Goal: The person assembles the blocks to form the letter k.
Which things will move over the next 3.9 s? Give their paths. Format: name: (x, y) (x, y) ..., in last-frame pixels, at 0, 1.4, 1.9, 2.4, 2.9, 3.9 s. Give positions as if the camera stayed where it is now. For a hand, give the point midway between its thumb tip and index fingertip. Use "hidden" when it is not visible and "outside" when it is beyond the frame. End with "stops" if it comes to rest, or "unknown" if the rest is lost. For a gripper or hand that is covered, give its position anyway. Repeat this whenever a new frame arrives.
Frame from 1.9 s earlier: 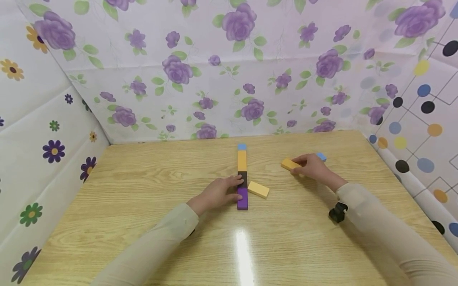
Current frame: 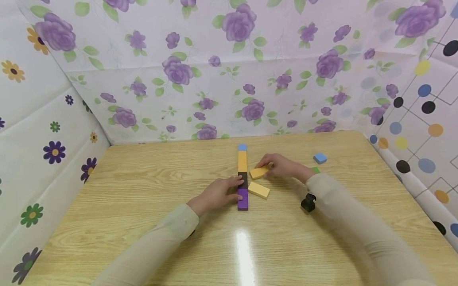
right hand: (256, 171) (254, 173) (254, 173) (254, 173) (258, 166) (292, 161)

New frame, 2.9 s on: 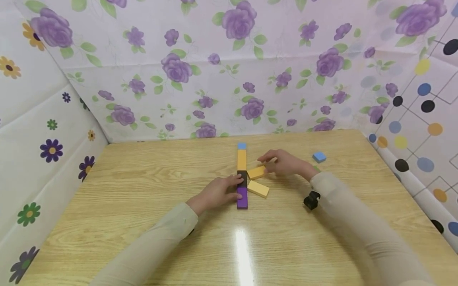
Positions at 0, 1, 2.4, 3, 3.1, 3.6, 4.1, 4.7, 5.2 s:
small green block: (314, 170) (314, 170) (313, 170) (309, 171) (307, 170) (293, 167) (278, 166) (272, 166) (270, 168)
right hand: (258, 165) (291, 160) (307, 171) (301, 171) (300, 171) (286, 167) (271, 166) (266, 166) (264, 169)

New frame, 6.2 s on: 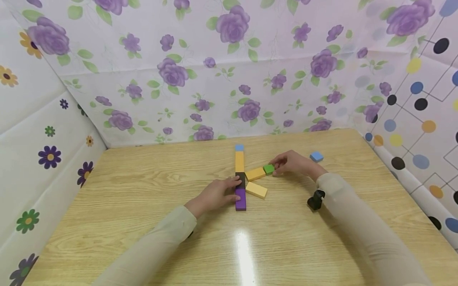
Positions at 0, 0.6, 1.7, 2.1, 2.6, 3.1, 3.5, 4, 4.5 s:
small blue block: (316, 156) (316, 156) (316, 156) (316, 156) (316, 157) (314, 158) (313, 158) (308, 159) (302, 161)
right hand: (268, 167) (267, 167) (291, 152) (309, 148) (314, 155) (311, 157) (311, 158) (306, 158) (300, 161)

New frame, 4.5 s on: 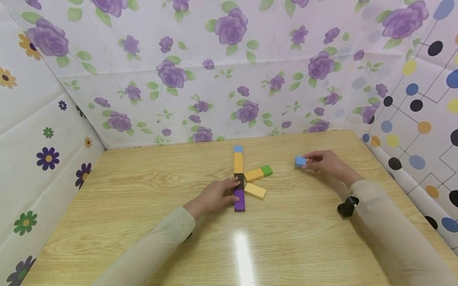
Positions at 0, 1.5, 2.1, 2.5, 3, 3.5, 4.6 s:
small blue block: (301, 162) (275, 184) (274, 191) (273, 194) stops
right hand: (298, 162) (275, 183) (273, 191) (272, 194) stops

